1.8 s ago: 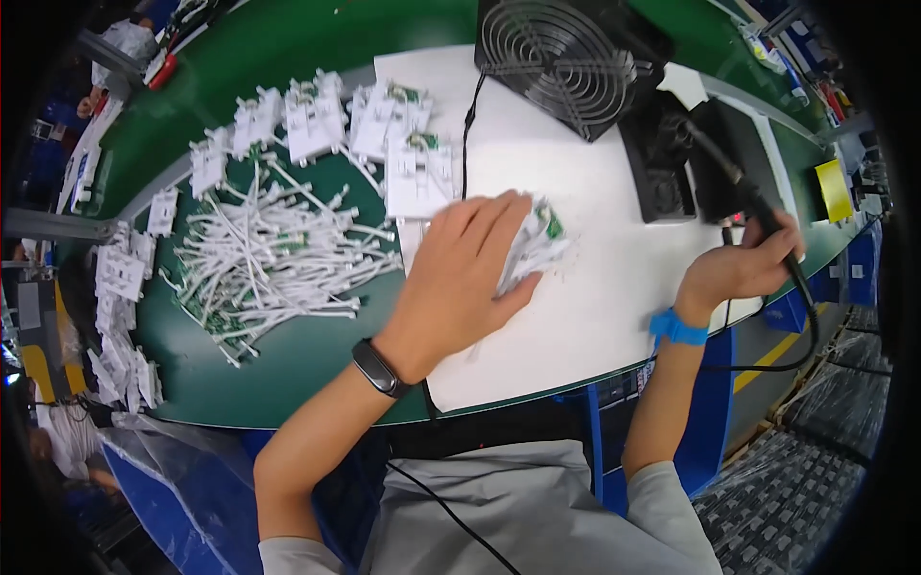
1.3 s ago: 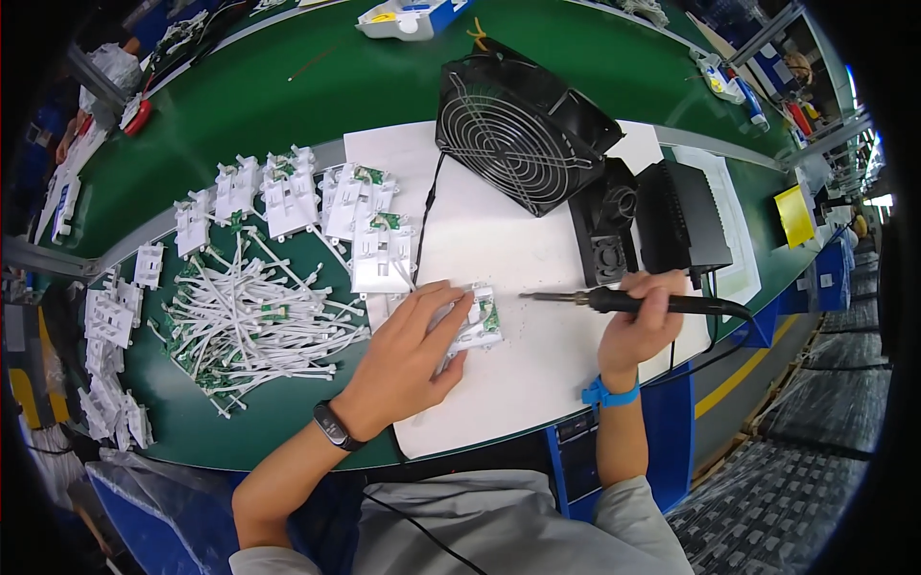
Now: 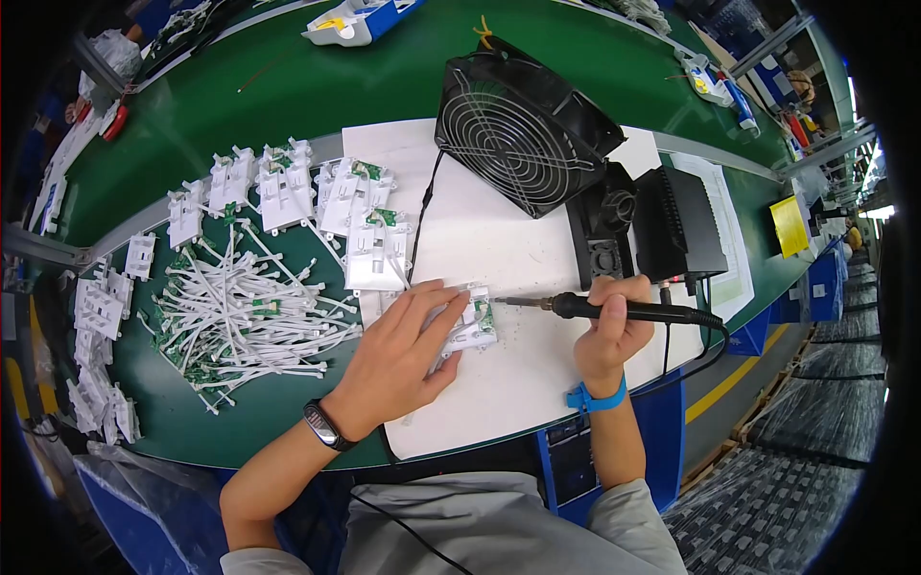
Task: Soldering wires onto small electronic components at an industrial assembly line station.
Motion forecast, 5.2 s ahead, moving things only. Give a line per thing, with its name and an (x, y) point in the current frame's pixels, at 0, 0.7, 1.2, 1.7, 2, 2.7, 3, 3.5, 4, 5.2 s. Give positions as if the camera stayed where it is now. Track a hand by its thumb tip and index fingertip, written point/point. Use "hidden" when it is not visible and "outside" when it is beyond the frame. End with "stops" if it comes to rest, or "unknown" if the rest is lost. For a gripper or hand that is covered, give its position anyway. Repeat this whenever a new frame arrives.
black soldering iron: (590, 306) (628, 265) (580, 306) (563, 315) (560, 311) (558, 310) (579, 311) (583, 310) (583, 311) (607, 328)
white plastic housing with green board: (469, 322) (475, 307) (471, 299) (473, 299) (473, 299) (472, 299) (472, 299) (473, 300) hidden (475, 325)
left hand: (451, 351)/(464, 294) (472, 360)/(472, 316) (473, 349)/(469, 313) stops
right hand: (611, 290)/(595, 294) (652, 259)/(640, 254) (597, 284)/(597, 296) (571, 301)/(578, 312) (560, 300)/(569, 309) (565, 295)/(571, 309) (608, 295)/(599, 310) (609, 292)/(600, 311) (605, 291)/(596, 306) (640, 308)/(618, 323)

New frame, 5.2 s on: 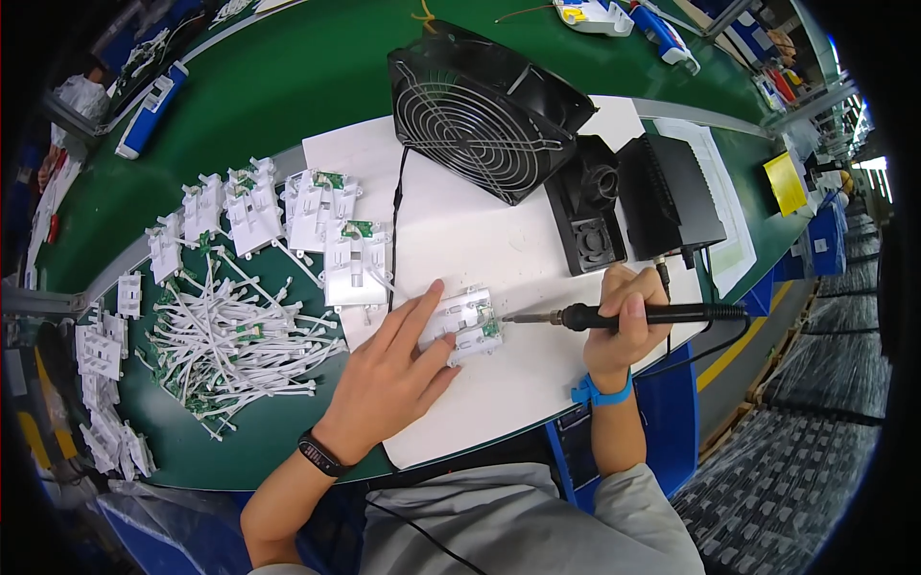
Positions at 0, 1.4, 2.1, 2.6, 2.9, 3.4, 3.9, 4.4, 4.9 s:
black soldering iron: (602, 316) (603, 335) (603, 334) (605, 334) (601, 334) (598, 329) (598, 330) (598, 330) (613, 331)
right hand: (635, 294)/(614, 309) (618, 321)/(609, 327) (624, 317)/(614, 325) (626, 317)/(618, 324) (621, 320)/(611, 324) (618, 310)/(607, 320) (619, 309)/(609, 319) (620, 309)/(609, 319) (636, 312)/(618, 319)

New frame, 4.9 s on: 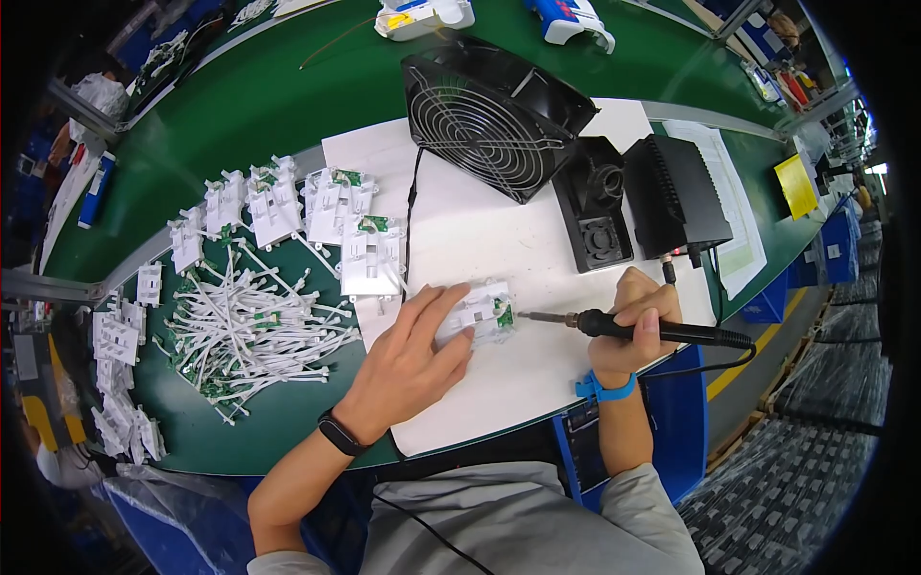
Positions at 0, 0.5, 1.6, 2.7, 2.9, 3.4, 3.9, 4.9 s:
black soldering iron: (616, 326) (615, 322) (684, 375) (749, 316) (743, 311) (749, 324) (765, 322) (662, 225)
white plastic housing with green board: (479, 312) (484, 318) (394, 292) (450, 359) (448, 361) (179, 217) (149, 191) (139, 199)
left hand: (458, 356)/(463, 335) (458, 354)/(466, 340) (347, 289)/(413, 261) (462, 367)/(455, 314) (462, 368)/(460, 320) (252, 210)/(194, 171) (160, 206)/(125, 215) (160, 198)/(135, 200)
right hand: (638, 307)/(622, 315) (641, 313)/(628, 317) (642, 291)/(625, 300) (630, 181)/(630, 182) (626, 180)/(631, 183) (613, 201)/(648, 167) (609, 201)/(642, 165) (617, 223)/(646, 187)

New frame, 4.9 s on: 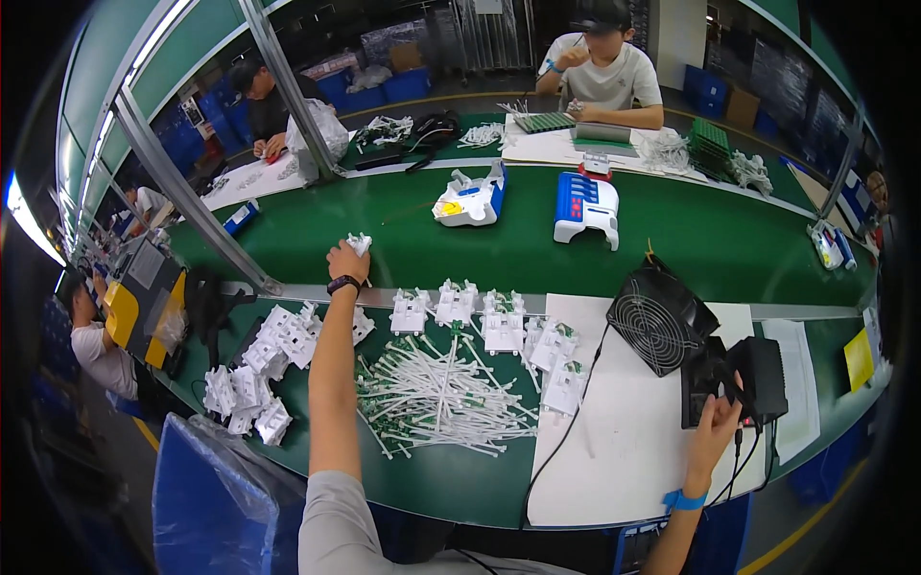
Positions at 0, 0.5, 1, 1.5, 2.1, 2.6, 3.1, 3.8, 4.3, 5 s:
black soldering iron: (730, 385) (742, 393) (754, 408) (738, 399) stops
white plastic housing with green board: (357, 246) (376, 282) (370, 284) (398, 295) (356, 299) (358, 306) (370, 325) stops
white plastic housing: (360, 325) (360, 325) (360, 325) (360, 325) (360, 325) (360, 325) (360, 325) (330, 338) (354, 328) (385, 329)
white wire with small green board: hidden hidden hidden hidden hidden hidden hidden hidden (419, 327) (466, 331)
left hand: (367, 254)/(341, 240) (394, 290)/(361, 286) (381, 293)/(353, 287) (408, 293)/(382, 301) (383, 317)/(358, 296) (368, 304)/(333, 291) (371, 321)/(336, 303) (312, 323)/(326, 327) (347, 325)/(343, 324) (379, 331)/(366, 315)
right hand: (713, 397)/(737, 372) (711, 395)/(735, 370) (710, 395)/(732, 370) (718, 376)/(723, 372) (714, 360)/(728, 342) (701, 401)/(710, 380) (682, 428)/(687, 409) (436, 381)/(443, 348) (420, 327)/(430, 326) (461, 307)/(467, 302)

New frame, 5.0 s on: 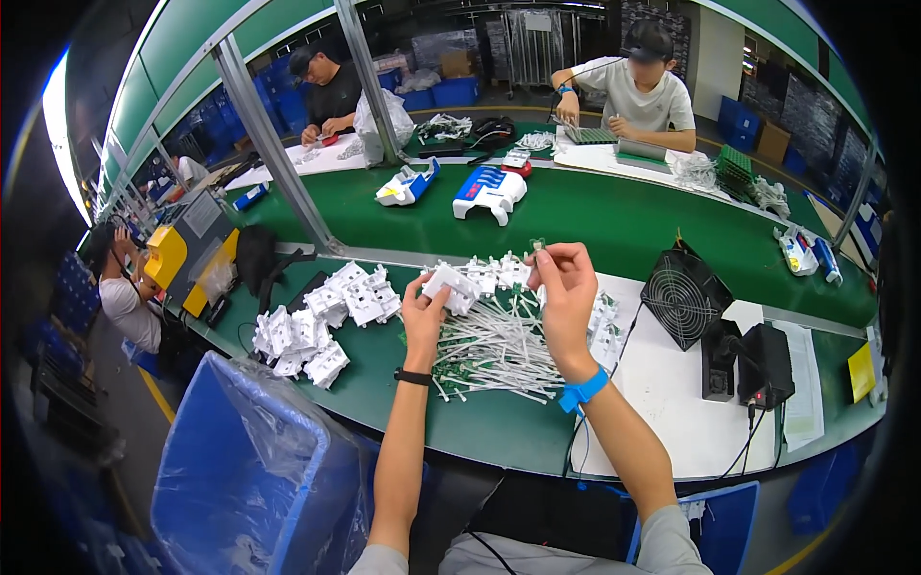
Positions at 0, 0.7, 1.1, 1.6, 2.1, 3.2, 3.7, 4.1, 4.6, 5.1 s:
white plastic housing: (450, 287) (469, 287) (466, 289) (468, 288) (462, 290) (475, 300) (480, 300) (539, 362) (555, 321) (577, 369)
white wire with small green board: (540, 273) (523, 301) (523, 301) (522, 297) (527, 298) (529, 312) (530, 303) (578, 364) (607, 361) (627, 358)
left hand: (445, 290)/(432, 276) (475, 278)/(463, 277) (471, 281)/(459, 279) (480, 282)/(462, 284) (478, 282)/(467, 281) (483, 293)/(472, 288) (491, 297)/(476, 289) (572, 375)/(568, 342) (576, 311)/(575, 306) (629, 364)/(623, 339)
right hand: (539, 252)/(541, 251) (528, 282)/(523, 285) (526, 288)/(522, 294) (529, 288)/(522, 293) (531, 286)/(525, 294) (531, 309)/(531, 314) (534, 301)/(529, 300) (590, 363)/(586, 354) (609, 361)/(601, 343) (700, 385)/(714, 372)

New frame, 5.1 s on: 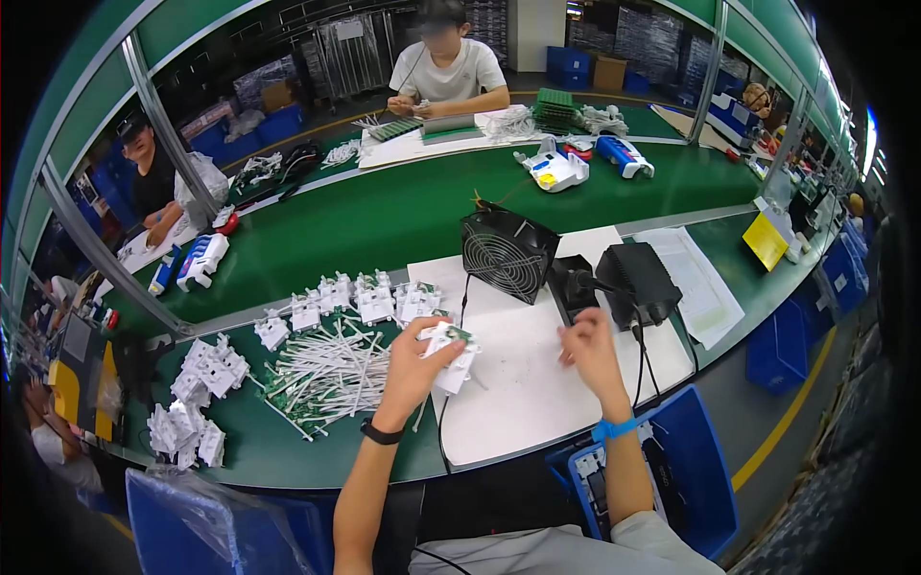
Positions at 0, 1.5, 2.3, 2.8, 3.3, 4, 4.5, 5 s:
black soldering iron: (612, 290) (567, 349) (565, 341) (565, 342) (571, 344) (569, 350) (573, 350) (577, 336)
white plastic housing: (449, 355) (495, 359) (495, 359) (495, 358) (495, 360) (494, 361) (493, 360) (503, 349)
white wire with small green board: (459, 338) (510, 357) (510, 356) (510, 355) (510, 356) (507, 358) (506, 357) (511, 337)
left hand: (462, 343)/(449, 320) (484, 386)/(504, 361) (486, 386)/(504, 361) (484, 386)/(505, 361) (484, 386)/(506, 362) (482, 384)/(484, 358) (481, 384)/(483, 358) (508, 375)/(505, 345)
right hand: (559, 331)/(573, 311) (569, 342)/(579, 350) (574, 331)/(581, 341) (573, 332)/(582, 344) (582, 333)/(587, 345) (570, 342)/(578, 352) (578, 341)/(585, 351) (576, 332)/(587, 339)

